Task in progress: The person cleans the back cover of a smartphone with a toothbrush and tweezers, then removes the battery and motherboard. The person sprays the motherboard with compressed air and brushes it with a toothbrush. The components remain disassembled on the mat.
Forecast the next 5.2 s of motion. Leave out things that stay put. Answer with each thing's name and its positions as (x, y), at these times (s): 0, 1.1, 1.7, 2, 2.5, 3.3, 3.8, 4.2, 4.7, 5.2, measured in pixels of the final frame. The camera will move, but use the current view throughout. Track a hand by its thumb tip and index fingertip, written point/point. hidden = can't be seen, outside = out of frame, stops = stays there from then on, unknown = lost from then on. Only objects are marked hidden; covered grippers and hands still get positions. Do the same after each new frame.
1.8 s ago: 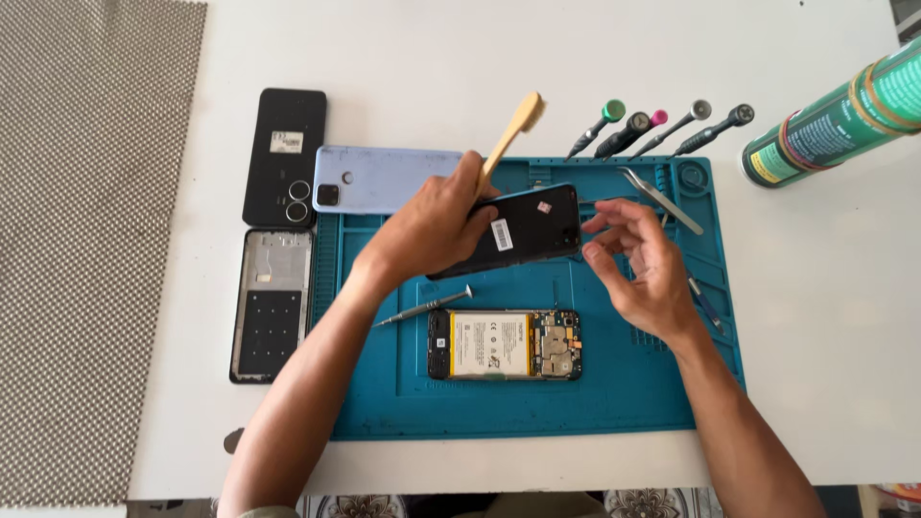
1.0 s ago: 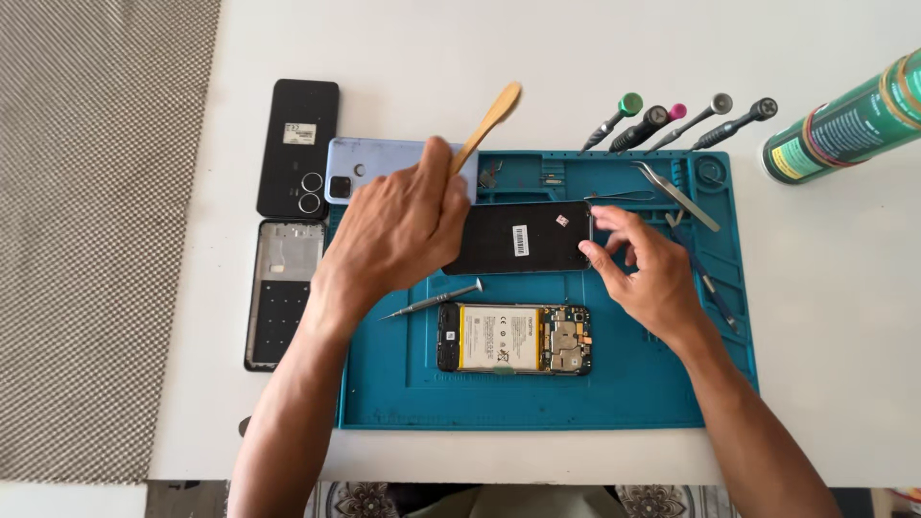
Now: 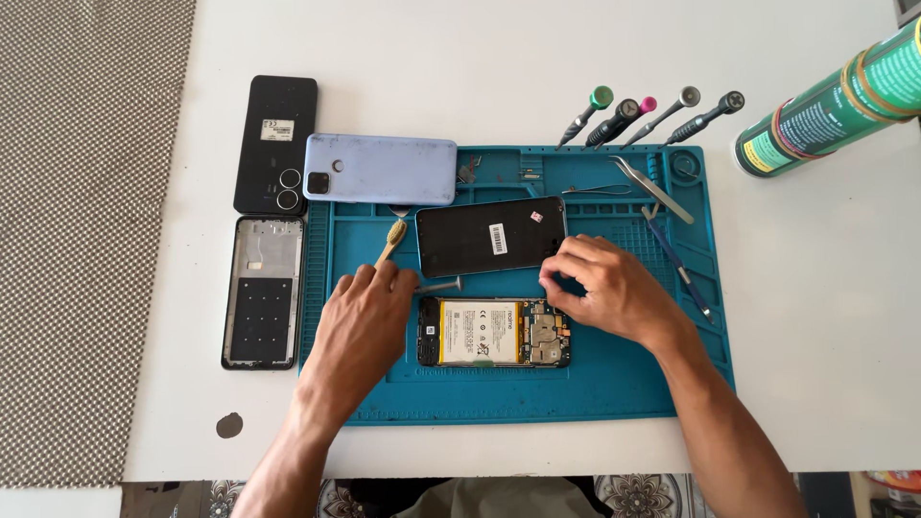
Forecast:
slim silver screwdriver: (427, 288) (463, 244) (467, 259) (443, 243) (392, 214) (377, 280) (376, 257) stops
opened phone chassis: (494, 332) (494, 332) (493, 331) (494, 329) (510, 323) (499, 316) (497, 315) (497, 314) (492, 326) (492, 326)
white battery with yellow edges: (481, 331) (481, 331) (479, 331) (481, 329) (496, 323) (489, 318) stops
phone motherboard: (545, 334) (545, 334) (543, 330) (546, 328) (561, 323) (564, 293) (557, 292) (544, 289) (543, 325) (547, 325)
left hand: (387, 302)/(406, 284) (442, 260)/(454, 237) (445, 276)/(460, 251) (432, 260)/(440, 241) (406, 243)/(406, 185) (425, 306)/(417, 263) (452, 371)/(456, 287) (470, 353)/(465, 272) (464, 314)/(464, 286) (465, 320)/(462, 288)
right hand: (546, 284)/(550, 275) (567, 332)/(548, 290) (561, 338)/(553, 286) (541, 383)/(537, 275) (554, 373)/(536, 285) (495, 365)/(510, 343) (496, 359)/(519, 346) (500, 364)/(513, 345) (553, 297)/(559, 285) (548, 383)/(544, 283)

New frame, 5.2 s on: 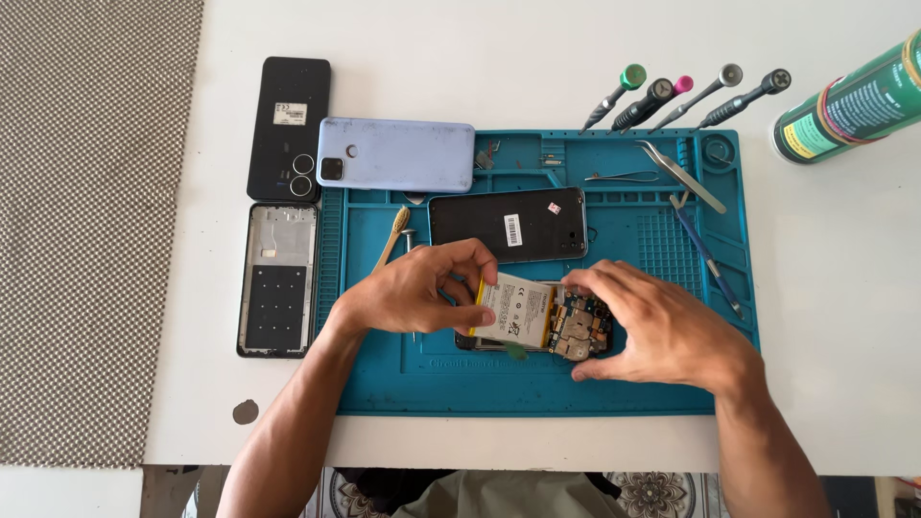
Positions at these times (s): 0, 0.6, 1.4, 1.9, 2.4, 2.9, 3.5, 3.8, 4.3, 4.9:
opened phone chassis: (489, 342) (489, 342) (489, 342) (489, 342) (489, 342) (489, 342) (489, 342) (489, 342) (489, 342) (530, 312)
white battery with yellow edges: (514, 311) (518, 317) (511, 318) (512, 320) (511, 323) (511, 324) (522, 283) (565, 294) (672, 206) (664, 189)
blue pry tool: (705, 255) (705, 255) (724, 261) (662, 319) (647, 318) (644, 314) (668, 314) (691, 314) stops
left hand: (488, 317)/(484, 283) (493, 335)/(512, 282) (493, 327)/(504, 285) (496, 329)/(507, 287) (497, 330)/(506, 286) (497, 333)/(506, 289) (497, 305)/(498, 262) (533, 329)/(522, 301) (452, 243)/(439, 221) (400, 248)/(383, 244)
right hand: (571, 382)/(568, 279) (592, 355)/(586, 276) (736, 252)/(741, 241) (666, 312)/(684, 301) (661, 309)/(678, 296) (667, 304)/(690, 288) (642, 310)/(643, 275) (590, 298)/(581, 287) (695, 197)/(716, 181) (578, 378)/(554, 260)

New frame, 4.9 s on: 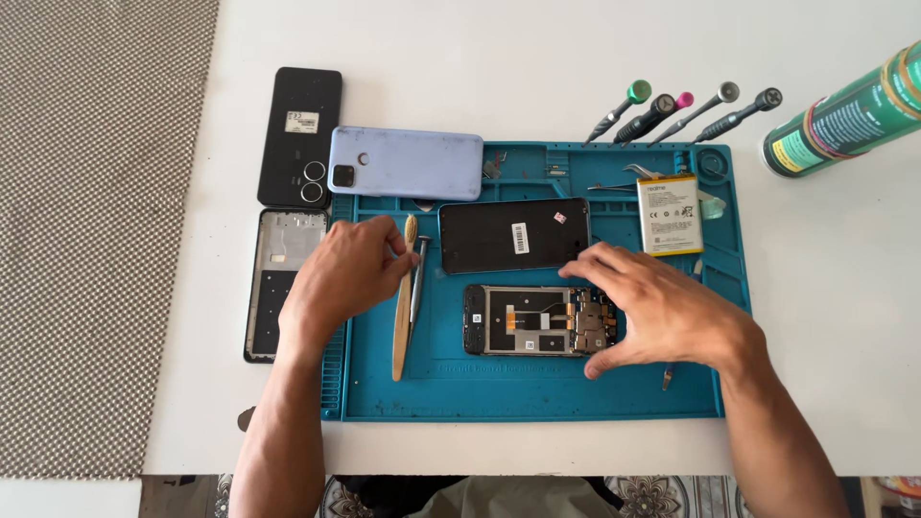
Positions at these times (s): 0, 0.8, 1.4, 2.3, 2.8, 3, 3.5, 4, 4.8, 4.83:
opened phone chassis: (541, 319) (586, 282) (557, 238) (556, 260) (554, 249) (553, 251) (548, 253) (547, 254) (550, 247) (551, 247)
phone motherboard: (593, 321) (620, 266) (567, 183) (573, 207) (570, 202) (570, 204) (564, 203) (564, 206) (564, 197) (564, 196)
blue pry tool: (669, 371) (669, 371) (669, 371) (683, 217) (648, 216) (640, 218) (646, 215) (636, 216) (749, 223) (748, 224)
left hand: (413, 258)/(396, 253) (543, 340)/(535, 256) (561, 310)/(507, 235) (554, 305)/(524, 241) (551, 301)/(523, 238) (551, 304)/(524, 242) (550, 302)/(523, 242) (549, 300)/(524, 243) (542, 288)/(513, 237) (541, 288)/(513, 237)
right hand: (588, 384)/(563, 270) (619, 322)/(591, 242) (675, 303)/(727, 320) (710, 212)/(724, 206) (674, 206)/(679, 198) (665, 202)/(667, 199) (674, 212)/(693, 198) (659, 207)/(664, 200) (732, 200)/(744, 185) (730, 200)/(743, 185)

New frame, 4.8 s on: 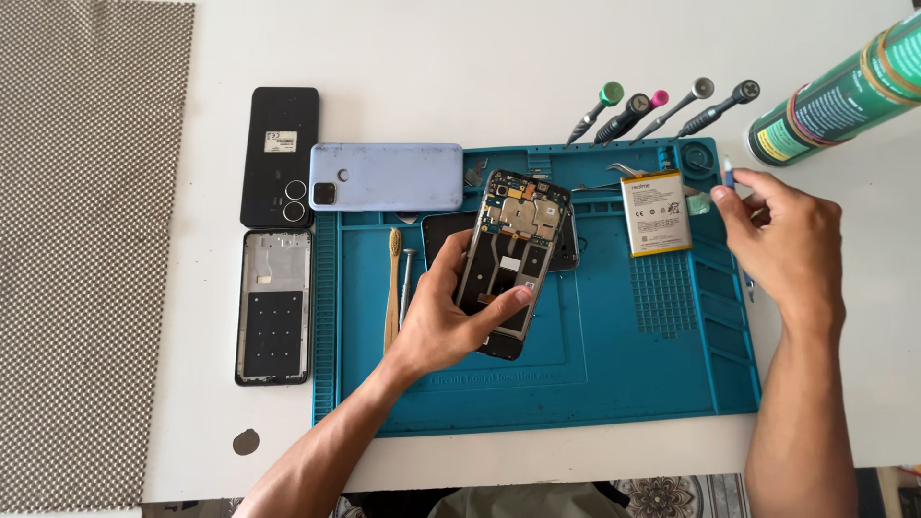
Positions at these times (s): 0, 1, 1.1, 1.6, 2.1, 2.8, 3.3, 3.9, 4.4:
opened phone chassis: (511, 265) (527, 282) (528, 280) (525, 277) (525, 280) (521, 282) (518, 274) stops
phone motherboard: (525, 209) (554, 235) (555, 233) (552, 228) (553, 233) (587, 237) (591, 223) (610, 219) (599, 221)
blue pry tool: (735, 216) (703, 230) stops
left hand: (524, 296)/(495, 244) (541, 321)/(506, 240) (539, 320)/(504, 239) (531, 313)/(493, 221) (536, 318)/(516, 226) (537, 324)/(515, 223) (530, 309)/(483, 208) (521, 294)/(487, 214) (523, 297)/(493, 219)
right hand: (717, 192)/(730, 175) (560, 275)/(585, 212) (560, 272)/(586, 215) (559, 270)/(597, 216) (558, 271)/(600, 216) (571, 277)/(629, 210) (599, 253)/(599, 227) (611, 245)/(612, 219) (614, 240)/(608, 219)

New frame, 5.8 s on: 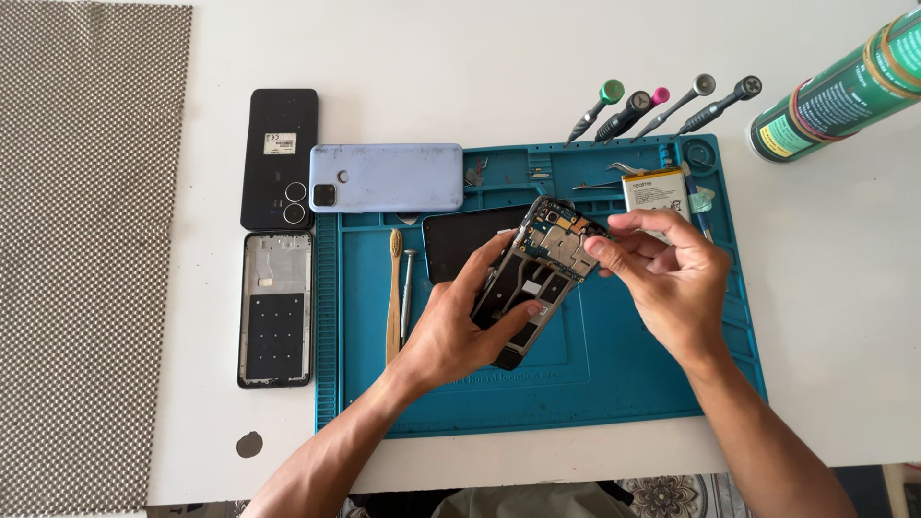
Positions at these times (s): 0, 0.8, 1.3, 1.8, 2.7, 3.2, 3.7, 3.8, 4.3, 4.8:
opened phone chassis: (534, 282) (533, 279) (533, 280) (532, 279) (533, 282) (534, 284) (538, 288) (536, 288) (515, 327) (511, 326)
phone motherboard: (566, 239) (563, 236) (564, 237) (565, 235) (566, 236) (565, 239) (564, 242) (563, 242) (535, 280) (532, 278)
left hand: (532, 310)/(510, 231) (531, 309)/(510, 229) (530, 309)/(507, 229) (529, 309)/(506, 229) (531, 310)/(507, 230) (532, 313)/(509, 233) (537, 321)/(513, 237) (538, 320)/(513, 235) (521, 290)/(526, 294) (518, 287)/(522, 293)
right hand: (599, 244)/(611, 224) (606, 242)/(620, 224) (609, 241)/(624, 229) (611, 237)/(624, 221) (612, 239)/(627, 229) (608, 237)/(629, 223) (598, 241)/(592, 228) (596, 241)/(587, 232) (571, 278)/(560, 262) (559, 294)/(555, 268)

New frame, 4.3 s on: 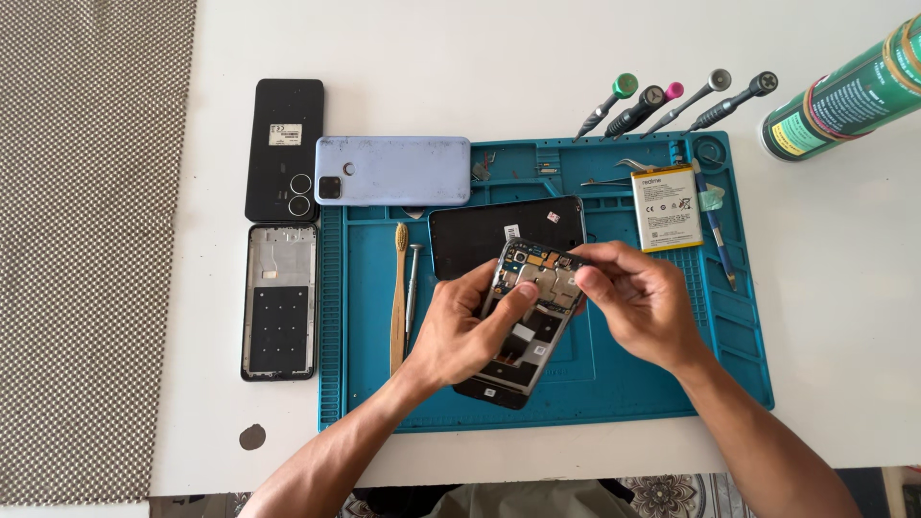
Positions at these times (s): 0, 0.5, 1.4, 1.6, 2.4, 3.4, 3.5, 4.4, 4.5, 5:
opened phone chassis: (521, 325) (518, 324) (521, 317) (520, 312) (522, 307) (521, 310) (521, 315) (471, 271) (473, 271) (493, 276)
phone motherboard: (543, 278) (539, 277) (545, 262) (544, 260) (545, 266) (539, 274) (537, 280) (464, 214) (467, 216) (493, 221)
left hand: (529, 289)/(533, 292) (525, 285)/(529, 291) (514, 279)/(528, 285) (516, 289)/(523, 285) (517, 291)/(512, 295) (526, 308)/(520, 289) (525, 309)/(522, 288) (466, 247)/(474, 230) (467, 249)/(477, 232) (492, 280)/(493, 245)
right hand: (578, 277)/(568, 260) (566, 293)/(563, 267) (572, 272)/(566, 260) (571, 272)/(567, 255) (567, 286)/(574, 255) (559, 294)/(569, 262) (559, 298)/(571, 260) (542, 318)/(551, 308) (546, 311)/(555, 304) (619, 239)/(613, 220)

